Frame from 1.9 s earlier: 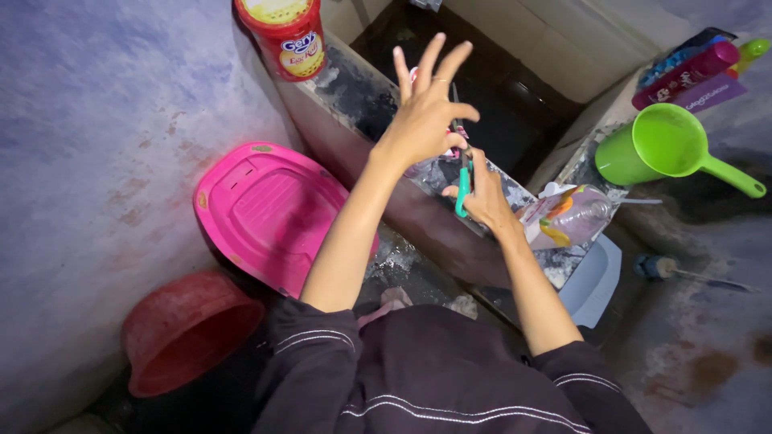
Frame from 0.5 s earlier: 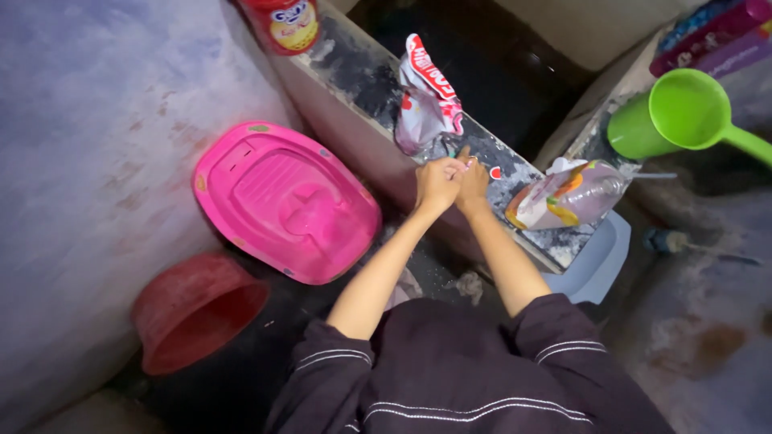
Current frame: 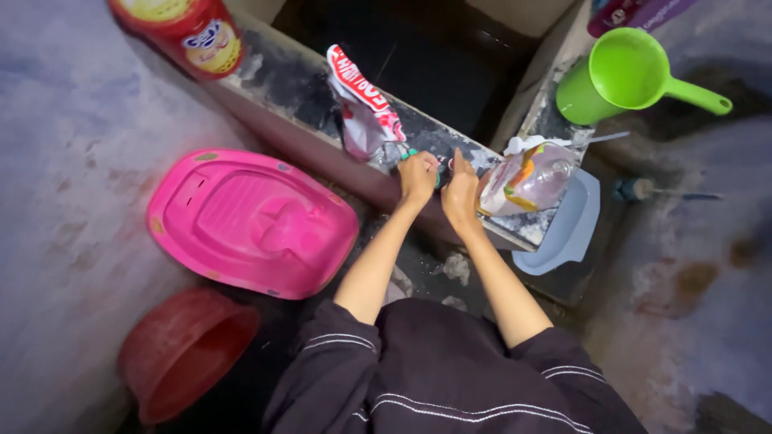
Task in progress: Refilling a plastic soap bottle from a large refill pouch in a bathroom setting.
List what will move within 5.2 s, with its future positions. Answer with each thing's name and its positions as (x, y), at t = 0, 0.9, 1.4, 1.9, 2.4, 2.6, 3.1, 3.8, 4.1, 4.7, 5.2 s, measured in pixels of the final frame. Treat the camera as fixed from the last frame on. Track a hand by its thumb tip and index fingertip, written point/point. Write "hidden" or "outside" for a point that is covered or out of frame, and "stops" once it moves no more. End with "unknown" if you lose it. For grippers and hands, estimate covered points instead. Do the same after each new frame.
green-handled scissors: (409, 154) (413, 185) stops
white and red Giv soap refill pouch: (364, 111) (362, 150) (351, 189) (402, 173) (589, 97) (621, 84) (627, 77) (637, 118) (649, 112) (659, 112) (659, 112)
left hand: (432, 164)/(435, 161) (371, 101)/(322, 83) (337, 185)/(326, 140) (358, 196)/(329, 105) (501, 97)/(483, 18) (525, 93)/(514, 32) (519, 128)/(506, 77) (554, 168)/(548, 134) (556, 165)/(550, 137) (553, 162)/(552, 127) (541, 167)/(538, 157)
right hand: (454, 179)/(457, 148) (386, 149)/(369, 155) (387, 141)/(358, 140) (453, 67)/(408, 56) (619, 24)/outside (639, 38)/(604, 12) (640, 57)/(644, 22) (672, 89)/(689, 53) (677, 85)/(701, 52) (679, 84)/(712, 52) (689, 85)/(719, 54)

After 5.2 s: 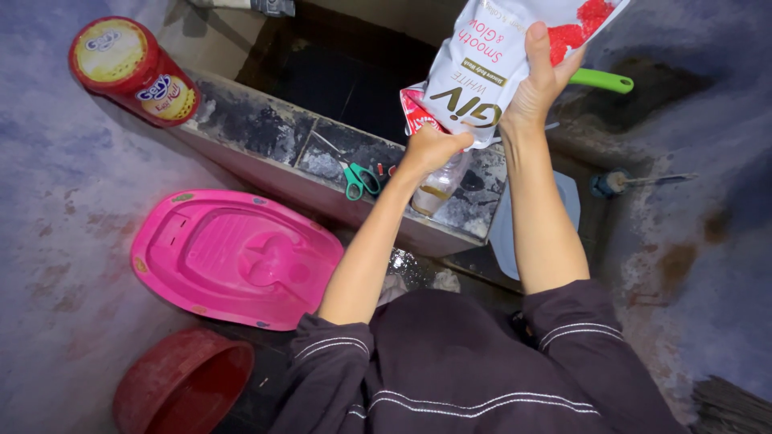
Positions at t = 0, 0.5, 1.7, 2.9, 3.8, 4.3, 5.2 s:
white and red Giv soap refill pouch: (501, 55) (502, 56) (520, 60) (510, 59) (505, 64) (500, 63) (495, 63)
left hand: (470, 137)/(469, 129) (468, 133)/(469, 121) (481, 142)/(473, 125) (473, 131)/(470, 112) (476, 123)/(476, 106) (472, 125)/(471, 106) (467, 126)/(466, 108)
right hand: (540, 28)/outside (543, 33)/(572, 4) (592, 25)/outside (592, 12)/outside outside outside outside

